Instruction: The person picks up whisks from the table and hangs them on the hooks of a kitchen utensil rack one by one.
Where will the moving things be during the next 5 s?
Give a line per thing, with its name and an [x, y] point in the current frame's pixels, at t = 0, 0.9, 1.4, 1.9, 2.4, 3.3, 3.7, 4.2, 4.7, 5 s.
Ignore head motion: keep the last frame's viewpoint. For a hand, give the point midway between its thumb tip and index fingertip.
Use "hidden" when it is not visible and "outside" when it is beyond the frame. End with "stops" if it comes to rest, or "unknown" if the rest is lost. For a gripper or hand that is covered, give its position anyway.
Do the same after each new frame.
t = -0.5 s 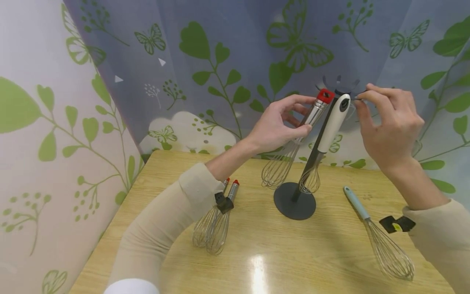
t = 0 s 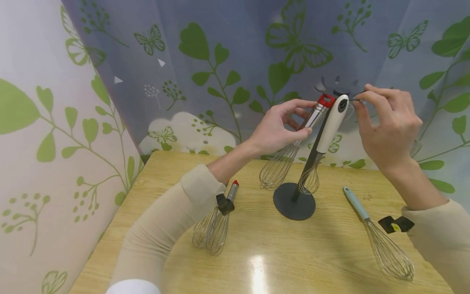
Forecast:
steel whisk with red cap: [298, 140] [305, 140] [308, 142] [309, 142] [310, 140] [311, 138] stops
left hand: [309, 119] [311, 121] [313, 122] [313, 123] [313, 122] [314, 121] [314, 121] [307, 123] [298, 129] [289, 131]

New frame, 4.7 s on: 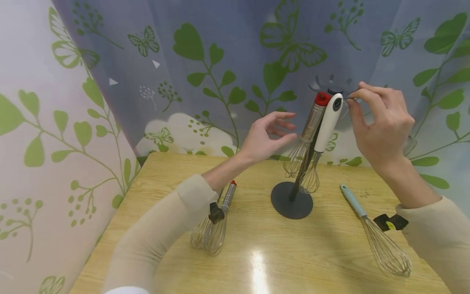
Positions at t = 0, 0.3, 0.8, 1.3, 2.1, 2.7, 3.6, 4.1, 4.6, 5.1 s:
steel whisk with red cap: [222, 217] [222, 217] [222, 217] [222, 217] [222, 217] [222, 217] [222, 217] [222, 217] [224, 206] [226, 208]
left hand: [293, 128] [284, 131] [270, 139] [259, 146] [245, 158] [238, 168] [233, 182] [233, 185] [234, 187] [236, 191]

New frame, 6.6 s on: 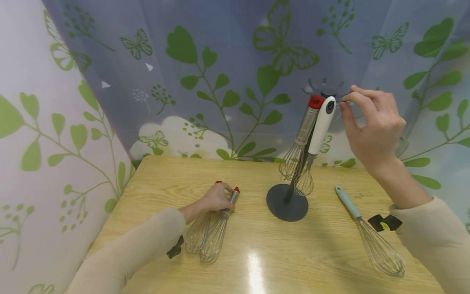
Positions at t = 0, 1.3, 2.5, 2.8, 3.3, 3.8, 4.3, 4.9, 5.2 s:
steel whisk with red cap: [223, 220] [230, 217] [238, 202] [238, 200] [246, 192] [251, 185] [254, 178] [260, 171] [262, 166]
left hand: [233, 198] [239, 194] [244, 178] [246, 174] [253, 167] [258, 161] [262, 155] [267, 148] [269, 144]

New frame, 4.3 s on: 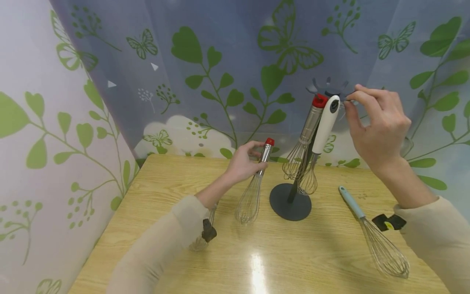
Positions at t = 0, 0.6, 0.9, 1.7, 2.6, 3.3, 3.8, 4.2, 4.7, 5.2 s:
steel whisk with red cap: [258, 177] [264, 170] [265, 165] [271, 156] [277, 141] [280, 132] [281, 128] stops
left hand: [265, 154] [271, 148] [273, 144] [279, 133] [286, 121] [289, 112] [289, 107] [290, 105] [292, 107] [294, 109]

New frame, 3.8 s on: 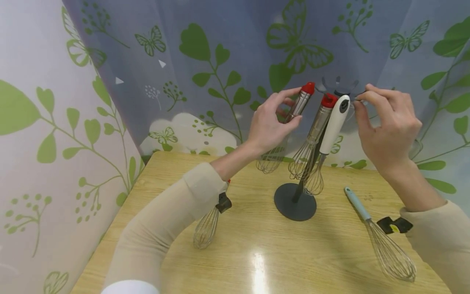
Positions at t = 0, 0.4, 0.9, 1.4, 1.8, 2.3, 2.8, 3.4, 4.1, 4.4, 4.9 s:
steel whisk with red cap: [288, 127] [287, 125] [288, 126] [290, 126] [292, 126] [297, 129] [299, 129] [301, 128] [303, 128] stops
left hand: [297, 106] [298, 105] [300, 106] [302, 108] [303, 109] [305, 112] stops

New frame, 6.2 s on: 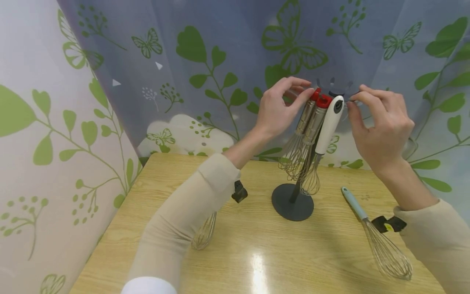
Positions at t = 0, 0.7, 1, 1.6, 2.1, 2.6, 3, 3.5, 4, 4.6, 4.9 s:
steel whisk with red cap: [309, 137] [309, 137] [309, 137] [308, 143] [307, 145] [305, 148] [306, 150] stops
steel whisk with red cap: [300, 131] [300, 131] [300, 131] [296, 137] [293, 140] [291, 143] [290, 145] stops
dark gray utensil rack: [308, 159] [307, 160] [307, 160] [304, 161] [302, 161] [299, 161] stops
left hand: [307, 93] [307, 94] [306, 95] [303, 99] [301, 102] [299, 106] [298, 108] stops
right hand: [347, 100] [346, 100] [345, 100] [343, 100] [340, 100] [338, 100] [338, 101] [334, 99] [336, 98] [341, 114] [344, 129]

